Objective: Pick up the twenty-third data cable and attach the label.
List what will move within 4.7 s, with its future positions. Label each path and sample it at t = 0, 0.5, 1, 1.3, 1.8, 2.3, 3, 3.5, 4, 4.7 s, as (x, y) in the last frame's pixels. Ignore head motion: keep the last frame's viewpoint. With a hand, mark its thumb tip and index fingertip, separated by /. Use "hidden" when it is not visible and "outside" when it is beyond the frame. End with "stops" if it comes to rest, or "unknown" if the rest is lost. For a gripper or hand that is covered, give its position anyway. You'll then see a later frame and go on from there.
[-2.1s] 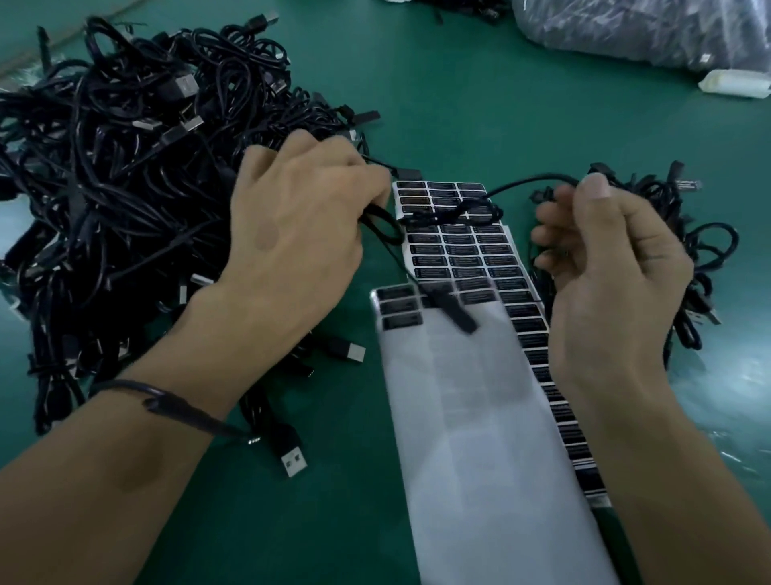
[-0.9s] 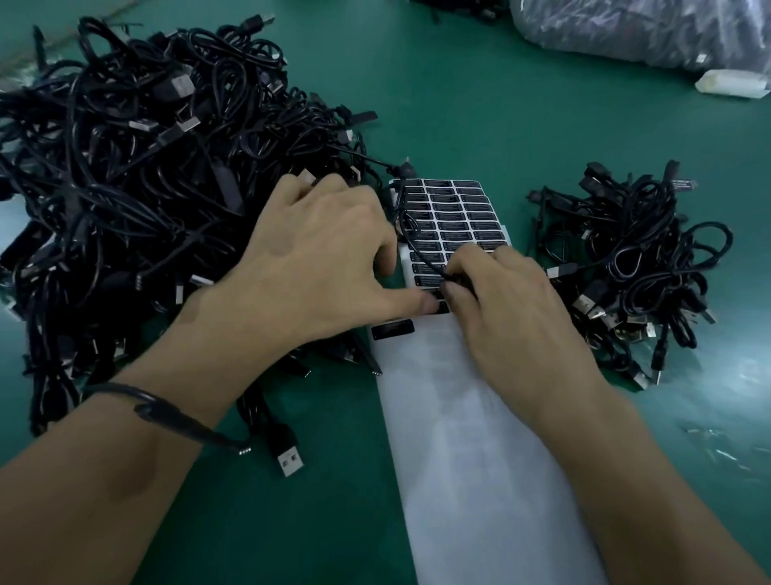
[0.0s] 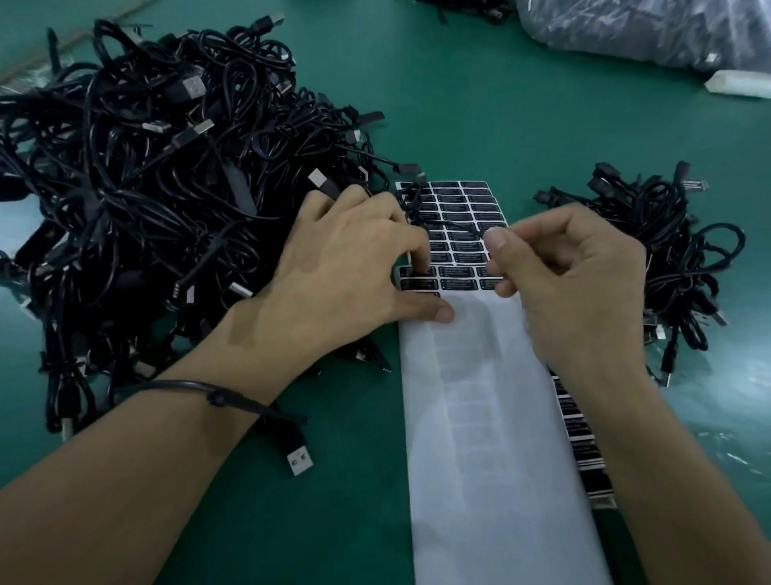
black bundled USB data cable: (424, 221) (462, 232) (428, 216) (429, 223) (433, 222) (437, 224) (439, 226) (435, 218) (398, 177) (401, 181)
white backing sheet with a few black labels: (492, 428) (490, 429) (485, 431) (487, 428) (491, 404) (478, 421) (426, 424) (433, 424) (475, 432) (469, 438)
small black printed label: (415, 309) (425, 297) (436, 288) (443, 283) (455, 274) hidden hidden hidden (448, 265) (445, 254)
left hand: (473, 312)/(427, 264) (472, 232)/(456, 234) (425, 229)/(396, 252) (424, 293)/(403, 262) (471, 316)/(411, 258) (464, 316)/(415, 263) (453, 298)/(412, 267) (427, 281)/(404, 259) (422, 248)/(379, 219) (430, 249)/(385, 224)
right hand: (489, 225)/(506, 237) (482, 234)/(500, 213) (419, 299)/(470, 230) (417, 307)/(461, 241) (484, 256)/(494, 225) (462, 281)/(458, 238) (460, 278)/(462, 245) (462, 275)/(463, 244) (439, 298)/(451, 243) (452, 265)/(449, 260)

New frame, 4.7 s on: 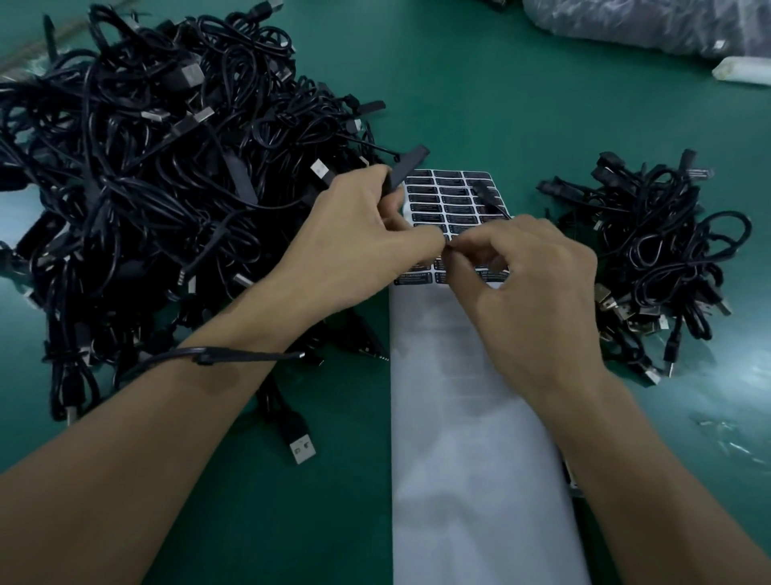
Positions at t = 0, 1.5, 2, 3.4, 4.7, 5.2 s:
black bundled USB data cable: (402, 169) (464, 227) (467, 227) (457, 233) stops
small black printed label: (447, 244) (471, 218) (474, 220) (468, 221) (459, 227) (460, 227)
left hand: (432, 238)/(386, 213) (447, 236)/(443, 242) (448, 241)/(446, 247) (440, 254)/(455, 254) (448, 260)/(461, 258) (449, 256)/(455, 259)
right hand: (454, 255)/(451, 251) (467, 231)/(463, 227) (461, 231)/(468, 238) (469, 228)/(463, 236) (465, 227)/(459, 239) (462, 224)/(461, 230)

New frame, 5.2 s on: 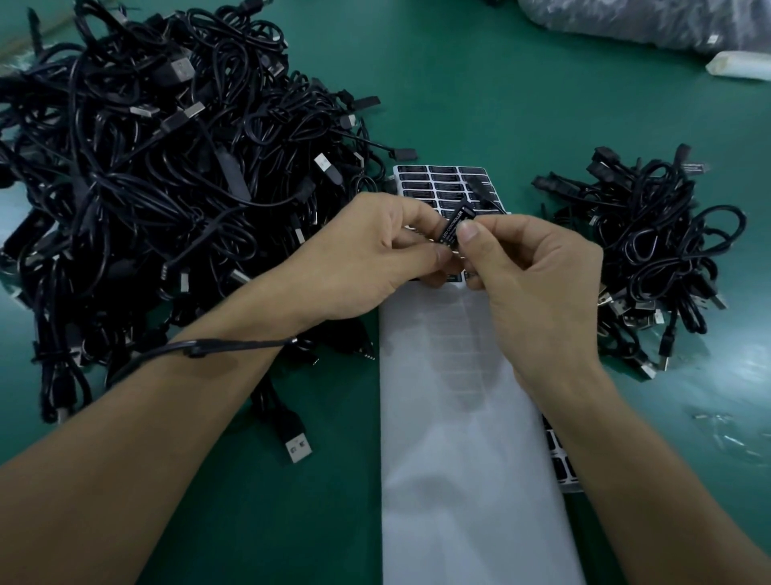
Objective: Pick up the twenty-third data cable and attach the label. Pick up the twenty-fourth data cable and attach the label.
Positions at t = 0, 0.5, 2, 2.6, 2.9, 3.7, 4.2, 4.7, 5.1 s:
black bundled USB data cable: (451, 230) (451, 232) (452, 227) (459, 225) (456, 231) (425, 175) (600, 259) hidden hidden
black bundled USB data cable: (359, 338) (359, 338) (359, 338) (359, 338) (359, 338) (359, 338) (359, 338) (359, 338) (365, 251)
small black printed label: (455, 223) (455, 225) (457, 220) (464, 217) (451, 190) (398, 79) hidden hidden hidden
left hand: (445, 252)/(451, 255) (447, 255)/(451, 254) (440, 250)/(450, 258) (442, 246)/(455, 253) (460, 247)/(453, 256) (409, 107)/(415, 129) (328, 105)/(360, 134) (349, 122)/(376, 151) (352, 124)/(379, 152)
right hand: (458, 220)/(457, 226) (456, 221)/(458, 229) (456, 224)/(457, 226) (455, 222)/(500, 191) (474, 203)/(465, 213) (417, 231)/(410, 217) (721, 181)/(688, 180) (476, 216)/(470, 236) (343, 340)/(371, 335)

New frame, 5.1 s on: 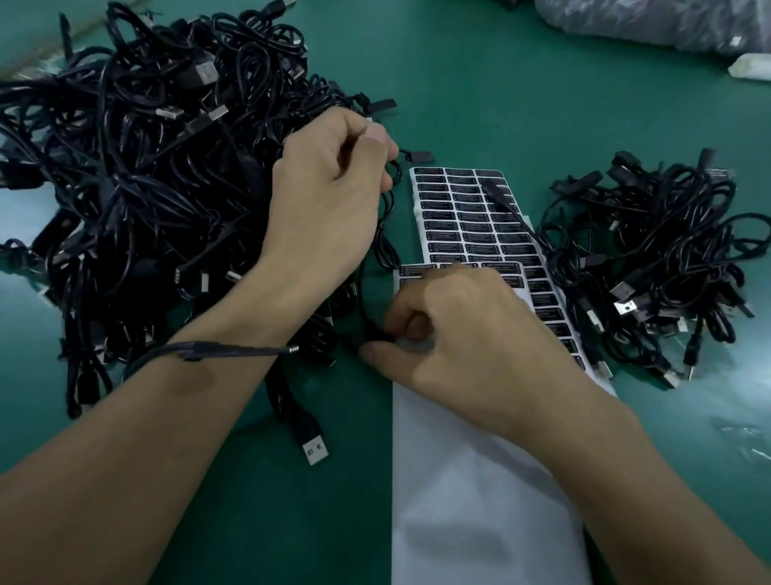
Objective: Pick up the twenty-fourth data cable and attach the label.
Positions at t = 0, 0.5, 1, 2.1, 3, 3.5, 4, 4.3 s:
black bundled USB data cable: (382, 253) (459, 233) (467, 215) (444, 205) (434, 186) (423, 176) (400, 160) (405, 163)
white backing sheet with a few black labels: (475, 425) (475, 425) (476, 425) (484, 416) (509, 423) (499, 423) (476, 425) (494, 443)
small black printed label: (499, 283) (499, 283) (499, 283) (489, 253) (476, 249) (473, 245) (458, 250) (462, 257)
left hand: (371, 126)/(398, 154) (455, 208)/(425, 259) (443, 213)/(438, 237) (482, 281)/(429, 244) (464, 266)/(417, 234) (448, 251)/(408, 226) (432, 229)/(393, 211) (438, 245)/(401, 213)
right hand: (359, 343)/(386, 339) (467, 237)/(468, 215) (454, 287)/(495, 252) (510, 260)/(511, 226) (476, 252)/(517, 242) (487, 251)/(526, 246) (478, 274)/(500, 256) (439, 263)/(467, 263)

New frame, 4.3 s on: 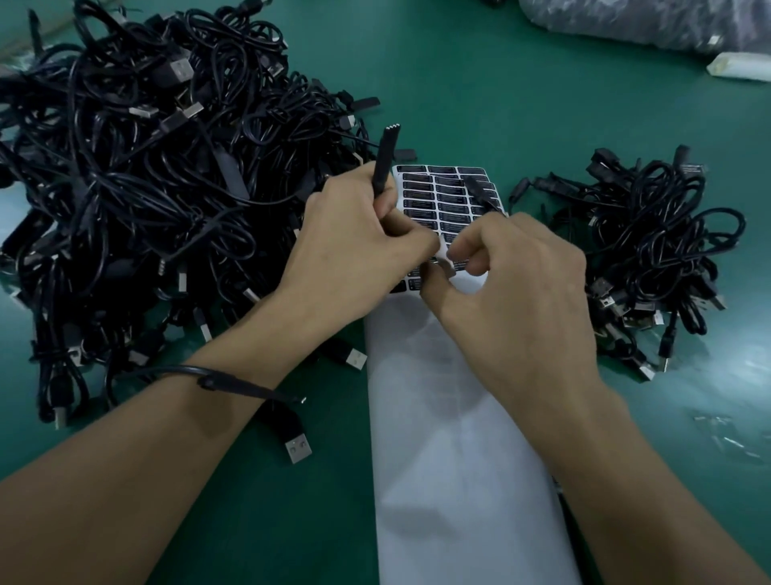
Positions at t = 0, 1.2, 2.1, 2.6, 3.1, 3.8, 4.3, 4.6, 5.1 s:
black bundled USB data cable: (384, 162) (446, 188) (452, 229) (451, 230) (451, 230) (454, 239) stops
small black printed label: (442, 255) (479, 195) (465, 208) stops
left hand: (418, 242)/(381, 211) (429, 193)/(436, 215) (457, 249)/(452, 235) (453, 247)/(449, 233) (452, 246)/(449, 236) (447, 233)/(451, 245) (441, 240)/(448, 245) (443, 240)/(449, 245) (449, 239)/(448, 243)
right hand: (420, 261)/(448, 260) (471, 209)/(481, 210) (464, 213)/(462, 221) (462, 214)/(460, 218) (464, 208)/(460, 218) (466, 210)/(461, 216) (459, 220)/(459, 222) stops

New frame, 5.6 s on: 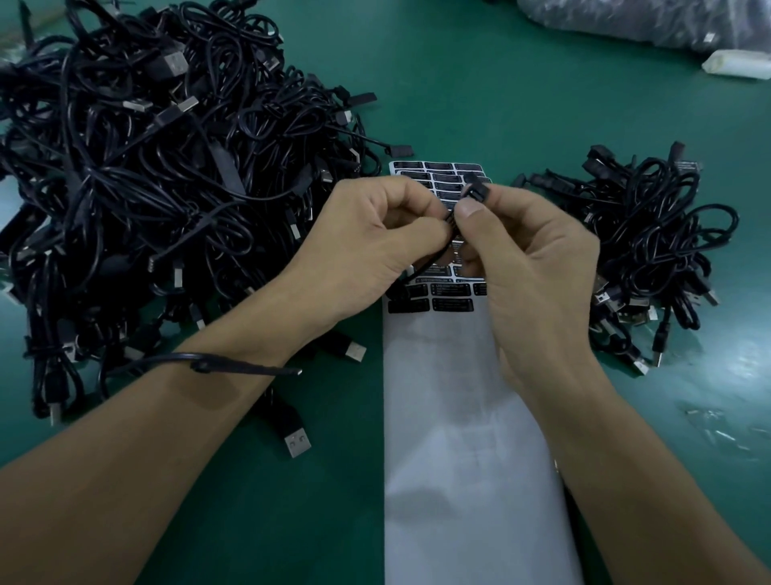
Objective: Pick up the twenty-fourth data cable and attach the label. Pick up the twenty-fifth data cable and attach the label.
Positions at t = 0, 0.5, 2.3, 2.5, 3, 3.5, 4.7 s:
black bundled USB data cable: (453, 229) (451, 212) (645, 221) stops
black bundled USB data cable: hidden hidden hidden hidden (323, 189) (451, 156) (423, 235)
white backing sheet with a few black labels: (466, 434) (466, 434) (466, 434) (466, 434) (466, 434) (466, 434) (456, 401)
left hand: (440, 235)/(443, 238) (457, 222)/(447, 240) unknown
right hand: (460, 205)/(455, 194) (489, 181)/(463, 233) unknown

